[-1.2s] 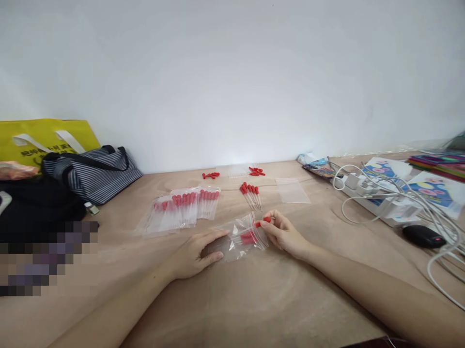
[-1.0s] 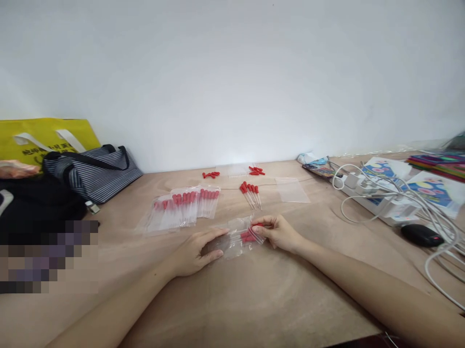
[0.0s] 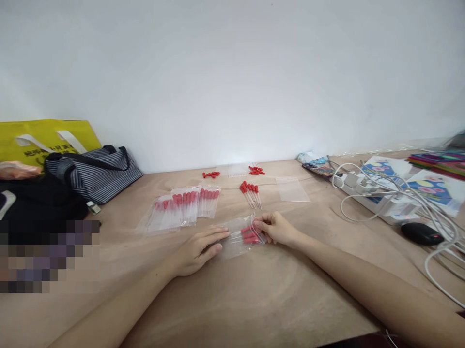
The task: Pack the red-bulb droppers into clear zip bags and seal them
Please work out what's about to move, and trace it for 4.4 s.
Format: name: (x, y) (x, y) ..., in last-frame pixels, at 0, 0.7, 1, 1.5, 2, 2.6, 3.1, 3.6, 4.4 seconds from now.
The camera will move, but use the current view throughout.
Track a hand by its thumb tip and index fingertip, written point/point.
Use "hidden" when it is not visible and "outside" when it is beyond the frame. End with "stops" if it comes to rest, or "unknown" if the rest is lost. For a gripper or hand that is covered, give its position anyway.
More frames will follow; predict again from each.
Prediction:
red-bulb dropper: (258, 196) (262, 194) (263, 193) (275, 209) (255, 223) (246, 229) (245, 230) stops
left hand: (221, 248)/(231, 236) (225, 254)/(235, 238) (226, 254)/(235, 238) (225, 250)/(235, 239) (228, 256)/(233, 231) stops

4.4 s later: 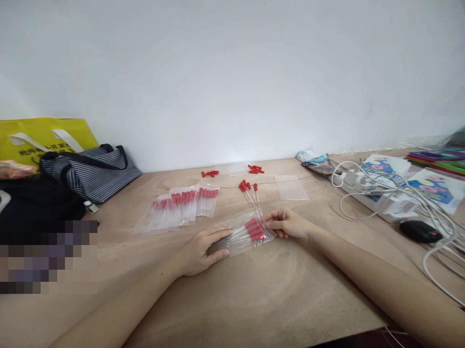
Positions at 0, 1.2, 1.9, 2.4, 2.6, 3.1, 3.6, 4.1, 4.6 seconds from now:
red-bulb dropper: (256, 195) (267, 189) (276, 208) (271, 212) (271, 214) (252, 227) (245, 229) (242, 230) hidden
right hand: (264, 227)/(258, 226) (267, 183)/(265, 183) (278, 203)/(282, 196) (276, 205)/(281, 203) (273, 207)/(279, 206) (261, 226)/(261, 218) (257, 223)/(265, 227) (257, 226)/(259, 231) (259, 224)/(265, 229)

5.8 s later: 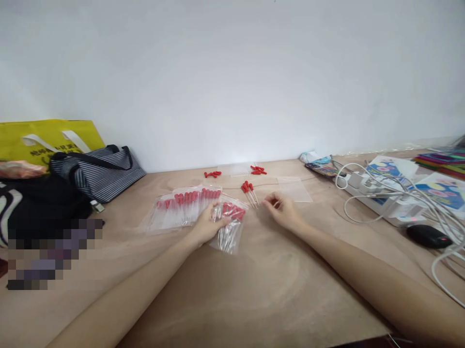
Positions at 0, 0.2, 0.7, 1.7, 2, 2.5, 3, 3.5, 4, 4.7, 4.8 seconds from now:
clear zip bag: (228, 227) (221, 203) (226, 200) stops
clear zip bag: (294, 189) (292, 187) (297, 190) (244, 241) (243, 242) (244, 243) (246, 243) (245, 244) (244, 242) (247, 242) (249, 242)
red-bulb dropper: hidden hidden (253, 195) (253, 195) (253, 193) (265, 190) (278, 214) (269, 222) (257, 232) (250, 245) (251, 244)
left hand: (231, 218)/(222, 203) (223, 199)/(210, 187) (224, 196)/(217, 184) (233, 256)/(239, 238) (234, 269)/(243, 243) (234, 269)/(244, 243) (234, 269)/(245, 244) (235, 270)/(242, 236) (231, 260)/(239, 236) stops
right hand: (265, 203)/(266, 204) (287, 196)/(290, 195) (293, 197)/(296, 199) (255, 201)/(257, 200) (248, 197)/(251, 199) (262, 192)/(266, 198) (270, 214)/(279, 202) (270, 212)/(272, 215) (271, 227)/(269, 221) (265, 244)/(265, 239) (267, 243)/(266, 238)

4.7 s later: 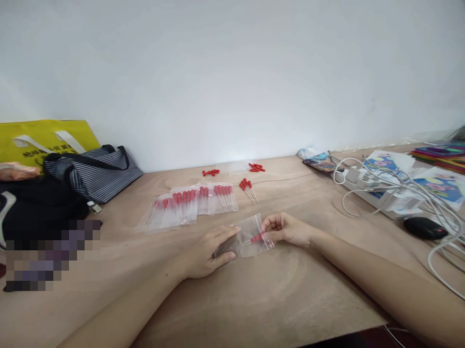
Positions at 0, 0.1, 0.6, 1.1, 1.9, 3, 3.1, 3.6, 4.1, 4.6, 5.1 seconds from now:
red-bulb dropper: (252, 190) (252, 190) (252, 190) (252, 190) hidden (260, 221) (260, 223) (250, 234) stops
red-bulb dropper: hidden hidden hidden hidden hidden hidden hidden hidden (247, 193) (245, 192) (247, 204)
left hand: (233, 256)/(241, 230) (233, 257)/(240, 230) (226, 249)/(235, 233) (229, 256)/(238, 237) stops
right hand: (264, 240)/(264, 235) (265, 239)/(265, 234) (270, 238)/(275, 233) (268, 214)/(270, 212) unknown

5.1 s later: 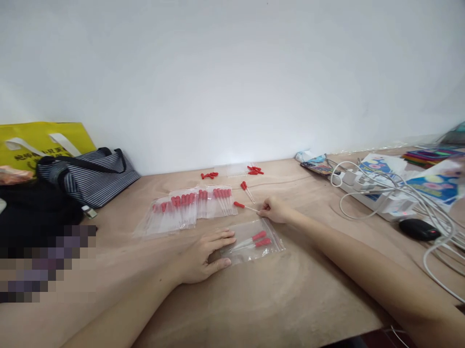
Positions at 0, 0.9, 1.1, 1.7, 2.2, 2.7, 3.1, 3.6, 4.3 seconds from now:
red-bulb dropper: (246, 208) (289, 205) (286, 209) (265, 218) (257, 227) (250, 235) stops
right hand: (260, 215)/(264, 217) (285, 190)/(289, 182) (288, 197)/(291, 192) (271, 214)/(278, 212) (266, 223)/(265, 224) (260, 224)/(266, 227) (264, 207)/(266, 209) (245, 195)/(249, 193) unknown

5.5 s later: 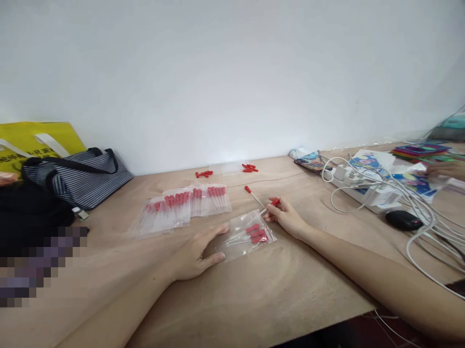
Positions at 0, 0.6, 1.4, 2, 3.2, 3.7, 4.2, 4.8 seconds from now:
clear zip bag: (245, 235) (243, 234) (243, 233) (243, 235) (243, 233) (246, 235) (271, 207) (242, 202)
red-bulb dropper: (264, 210) (247, 227) (240, 231) (240, 231) hidden hidden hidden hidden
red-bulb dropper: (254, 196) (254, 196) (252, 194) (273, 195) (243, 227) (241, 229) hidden hidden
left hand: (222, 255)/(229, 228) (223, 255)/(229, 225) (223, 256)/(231, 235) (222, 256)/(231, 235) (222, 255)/(231, 228) (222, 254)/(232, 235) (223, 255)/(232, 239) (239, 223)/(244, 215)
right hand: (265, 206)/(270, 201) (255, 223)/(255, 223) (251, 194)/(257, 192) (275, 185)/(276, 177) (253, 219)/(255, 217) (252, 221)/(253, 210) (282, 205)/(282, 204) (262, 215)/(258, 204)

